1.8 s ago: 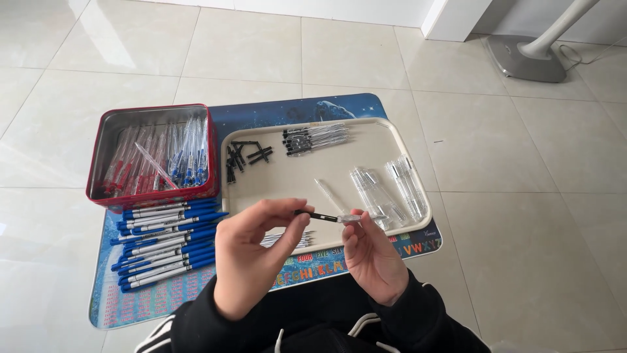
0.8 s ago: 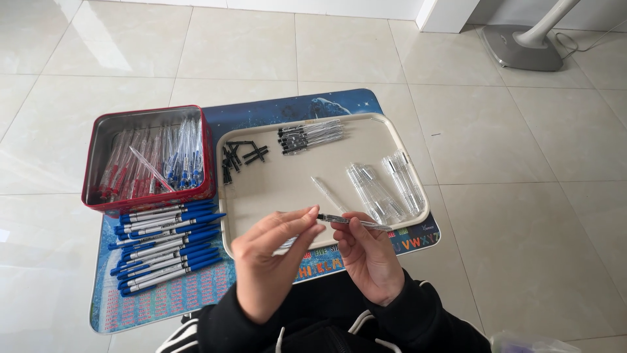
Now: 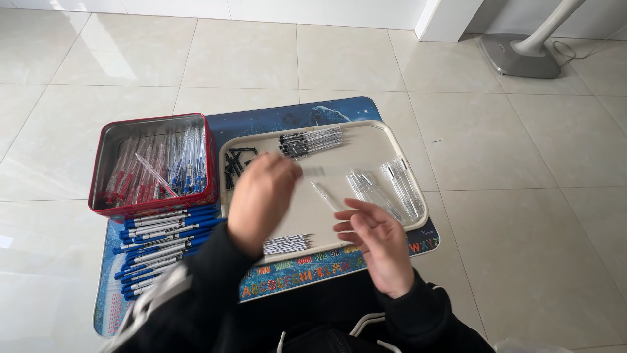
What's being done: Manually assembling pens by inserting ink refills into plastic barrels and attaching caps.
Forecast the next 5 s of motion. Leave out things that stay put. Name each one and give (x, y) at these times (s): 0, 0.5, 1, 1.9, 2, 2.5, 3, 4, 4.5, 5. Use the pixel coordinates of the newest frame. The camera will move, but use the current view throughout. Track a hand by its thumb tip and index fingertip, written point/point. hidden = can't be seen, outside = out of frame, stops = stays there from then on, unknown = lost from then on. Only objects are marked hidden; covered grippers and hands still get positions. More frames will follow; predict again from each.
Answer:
clear pen barrel: (299, 173) (313, 146) hidden hidden hidden hidden hidden hidden hidden hidden
black pen cap: (308, 178) (292, 148) hidden hidden hidden hidden hidden hidden hidden hidden
thin ink refill: hidden hidden hidden (271, 218) (273, 218) (299, 255) (304, 259) (284, 250) (298, 243) (332, 198)
left hand: (292, 171)/(298, 175) (291, 150)/(286, 144) (260, 242)/(263, 240) (251, 237)/(260, 233) (254, 243)/(264, 236) (287, 272)/(292, 271) (294, 273)/(297, 272) (269, 272)/(275, 270) (276, 269)/(284, 267) (266, 164)/(261, 162)
right hand: (353, 221)/(345, 203) (391, 208)/(387, 200) (351, 212)/(351, 207) (382, 128)/(374, 126) (373, 129)/(368, 133) (343, 227)/(332, 229) (339, 235)/(324, 235) (331, 199)/(325, 206) (326, 205)/(321, 211) (334, 197)/(325, 195)

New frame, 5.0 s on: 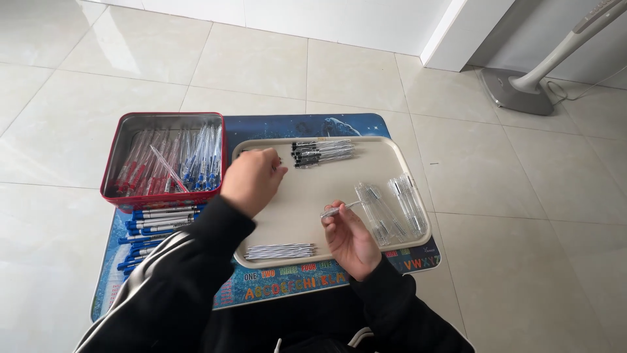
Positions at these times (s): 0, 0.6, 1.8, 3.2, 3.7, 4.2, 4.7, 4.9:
clear pen barrel: hidden hidden hidden hidden (342, 220) (334, 222) (318, 222) (321, 202)
thin ink refill: hidden hidden hidden hidden hidden (278, 217) (307, 218) hidden
left hand: (280, 170)/(275, 167) (268, 170)/(264, 161) (314, 234)/(317, 218) (271, 234)/(271, 232) (259, 237)/(259, 237) (255, 220)/(249, 223) (299, 218)/(290, 208) (283, 159)/(279, 157)
right hand: (343, 208)/(334, 205) (341, 210)/(333, 206) (334, 220)/(321, 218) (393, 211)/(394, 209) (348, 227)/(341, 216) (343, 227)/(335, 219) (326, 229)/(317, 222) (325, 215)/(317, 208)

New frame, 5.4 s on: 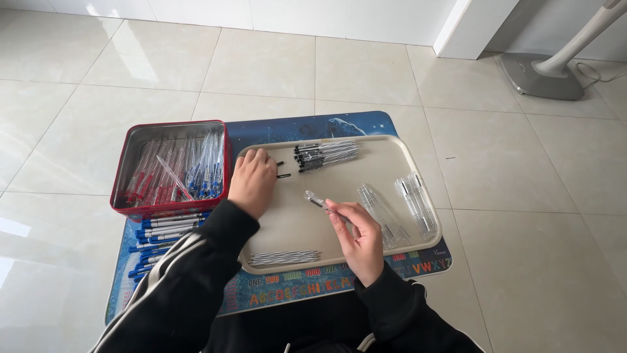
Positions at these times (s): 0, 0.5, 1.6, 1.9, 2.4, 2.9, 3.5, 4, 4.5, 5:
clear pen barrel: (328, 207) (322, 211) (326, 223) (319, 222) (329, 151) hidden hidden hidden hidden hidden
black pen cap: (276, 165) (274, 207) (308, 219) (299, 221) hidden hidden hidden hidden hidden hidden
clear pen barrel: hidden hidden hidden hidden hidden hidden hidden (346, 219) (336, 210) (339, 208)
left hand: (270, 178)/(268, 172) (267, 209)/(270, 207) (300, 213)/(306, 211) (298, 229)/(303, 216) (305, 150)/(302, 148) (264, 170)/(262, 169) (265, 182)/(262, 177) (281, 254)/(275, 250) (275, 249)/(270, 255) (270, 252)/(266, 258)
right hand: (333, 215)/(325, 204) (327, 218)/(321, 207) (325, 225)/(319, 215) (326, 226)/(314, 221) (343, 217)/(349, 201) (383, 213)/(381, 208) (395, 217)/(395, 216) (349, 232)/(339, 213) (339, 211)/(332, 203) (343, 210)/(337, 202)

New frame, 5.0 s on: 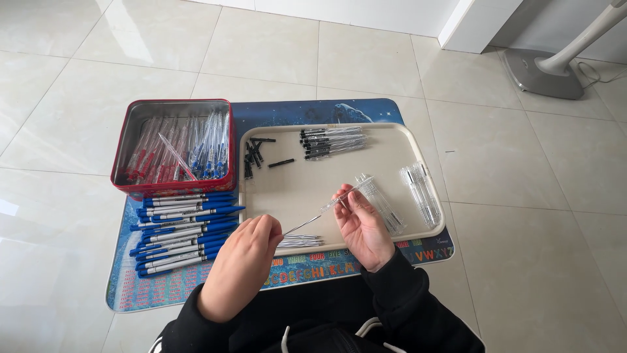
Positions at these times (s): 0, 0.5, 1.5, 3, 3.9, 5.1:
clear pen barrel: (347, 194) (348, 196) (347, 198) (344, 217) (338, 131) hidden
thin ink refill: (299, 227) (312, 212) hidden hidden hidden hidden
black pen cap: (281, 163) (281, 163) (305, 185) (323, 226) hidden hidden
left hand: (277, 236)/(272, 241) (287, 218)/(283, 227) (290, 201)/(292, 194) (316, 237)/(316, 221) (314, 126)/(316, 125) (272, 239)/(268, 239)
right hand: (351, 196)/(345, 188) (343, 202)/(337, 196) (359, 198)/(351, 194) (341, 219)/(331, 219) (347, 206)/(344, 194) (390, 209)/(391, 205)

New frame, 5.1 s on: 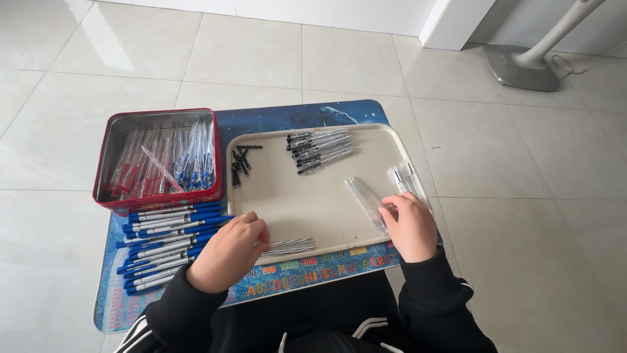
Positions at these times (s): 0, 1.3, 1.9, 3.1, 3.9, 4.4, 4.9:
clear pen barrel: hidden (340, 219) (332, 207) (336, 209) (335, 221) (328, 138) hidden
left hand: (267, 245)/(263, 246) (301, 242)/(297, 245) (237, 162)/(233, 155) (280, 226)/(284, 226) (318, 230)/(316, 223) (310, 154)/(305, 154) (293, 213)/(289, 211)
right hand: (382, 209)/(383, 204) (334, 226)/(332, 218) (340, 205)/(331, 199) (335, 210)/(332, 202) (320, 223)/(317, 221) (335, 213)/(334, 206) (384, 202)/(380, 199)

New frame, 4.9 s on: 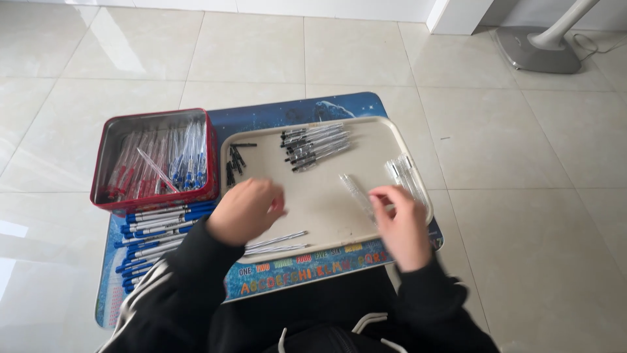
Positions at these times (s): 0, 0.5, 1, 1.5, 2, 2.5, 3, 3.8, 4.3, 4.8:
clear pen barrel: hidden hidden (337, 205) (334, 207) (325, 203) (323, 204) (322, 203) (321, 207) (322, 212) (308, 146)
black pen cap: (244, 145) (244, 145) (244, 145) (244, 145) (249, 161) (256, 183) (266, 215) (280, 216) (293, 219) hidden
left hand: (282, 211)/(279, 209) (261, 240)/(259, 236) (256, 256)/(258, 249) (255, 253)/(259, 246) (254, 143)/(254, 148) (247, 137)/(247, 140) (262, 215)/(268, 212) (259, 209)/(282, 204) (281, 212)/(296, 210) (278, 153)/(278, 152)
right hand: (373, 198)/(370, 195) (378, 205)/(376, 195) (334, 207)/(327, 205) (330, 213)/(321, 210) (334, 197)/(326, 199) (325, 203)/(320, 199) (324, 201)/(314, 199) (320, 206)/(312, 203) (314, 211)/(308, 208) (307, 214)/(305, 197)

